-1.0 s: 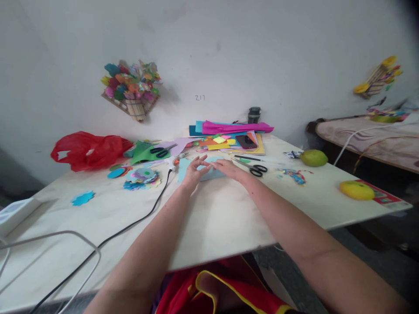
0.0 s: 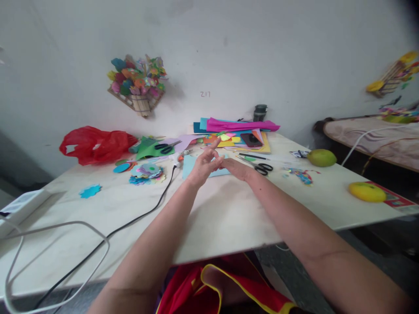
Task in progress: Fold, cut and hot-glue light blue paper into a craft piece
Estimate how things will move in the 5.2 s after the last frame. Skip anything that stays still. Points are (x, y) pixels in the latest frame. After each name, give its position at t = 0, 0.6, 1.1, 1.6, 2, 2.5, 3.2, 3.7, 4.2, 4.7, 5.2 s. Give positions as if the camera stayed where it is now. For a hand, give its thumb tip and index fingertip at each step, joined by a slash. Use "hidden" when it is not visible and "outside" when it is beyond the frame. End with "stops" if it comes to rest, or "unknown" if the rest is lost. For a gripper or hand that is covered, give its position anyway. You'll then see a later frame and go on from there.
right hand: (217, 158)/(213, 171) (218, 157)/(217, 161) (229, 170)/(229, 169) (229, 175)/(228, 174) (228, 174)/(227, 174) (226, 175)/(225, 175) (225, 174)/(226, 175) (224, 174)/(224, 161) (224, 174)/(225, 159) (224, 174)/(226, 159) (226, 170)/(228, 159)

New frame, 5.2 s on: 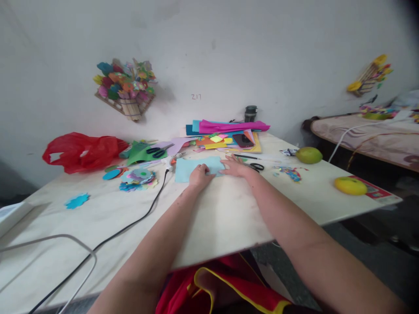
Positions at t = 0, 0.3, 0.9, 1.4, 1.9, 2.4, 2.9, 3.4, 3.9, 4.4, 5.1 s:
left hand: (214, 174)/(208, 172) (214, 175)/(209, 172) (212, 174)/(209, 172) (197, 180)/(196, 178) (197, 181)/(195, 179) (197, 180)/(196, 179) (196, 178)/(196, 178) stops

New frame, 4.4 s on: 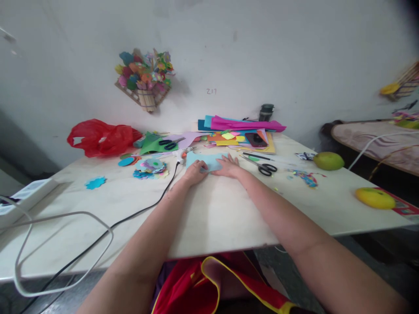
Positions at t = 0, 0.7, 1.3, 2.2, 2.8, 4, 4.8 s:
left hand: (206, 172)/(207, 169) (206, 172)/(206, 170) (203, 173)/(202, 172) (195, 173)/(195, 169) (196, 173)/(195, 173) (198, 175)/(195, 163) (199, 173)/(197, 164)

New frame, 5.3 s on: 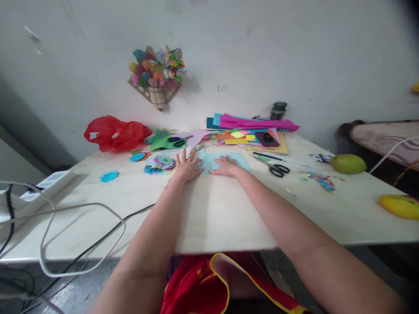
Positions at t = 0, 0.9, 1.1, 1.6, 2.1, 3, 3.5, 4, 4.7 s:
left hand: (204, 170)/(202, 161) (199, 167)/(198, 158) (196, 169)/(196, 157) (194, 173)/(195, 159) (197, 174)/(198, 168) unknown

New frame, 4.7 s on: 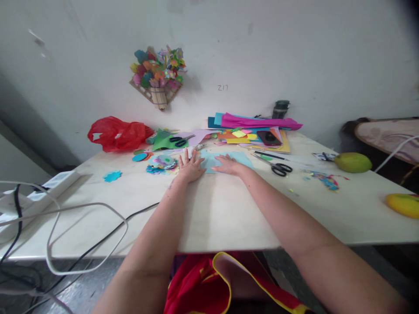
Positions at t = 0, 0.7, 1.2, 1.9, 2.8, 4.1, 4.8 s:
left hand: (206, 169)/(204, 159) (204, 170)/(207, 171) (204, 170)/(207, 172) (208, 171)/(209, 170) (210, 169)/(210, 170) (210, 172)/(209, 172) (210, 171)/(209, 166)
right hand: (211, 169)/(214, 158) (212, 171)/(214, 161) (219, 170)/(217, 173) (219, 169)/(218, 171) (219, 169)/(217, 170) (217, 171)/(218, 172) (217, 173)/(217, 160)

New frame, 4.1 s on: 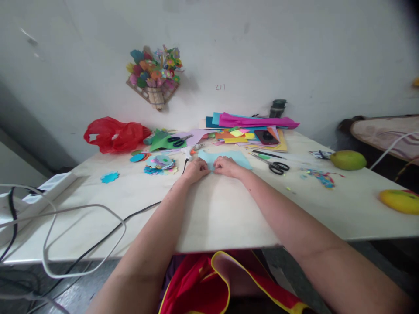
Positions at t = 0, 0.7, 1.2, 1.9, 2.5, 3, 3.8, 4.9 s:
left hand: (208, 171)/(207, 172) (208, 171)/(207, 166) (208, 171)/(207, 165) (202, 171)/(201, 170) (202, 171)/(201, 171) (203, 172)/(201, 172) (202, 170)/(200, 172) (204, 168)/(203, 158)
right hand: (215, 171)/(216, 172) (215, 172)/(215, 159) (213, 167)/(211, 165) (211, 172)/(210, 171) (210, 172)/(208, 170) (210, 172)/(208, 170) (206, 171)/(207, 173) (210, 171)/(211, 161)

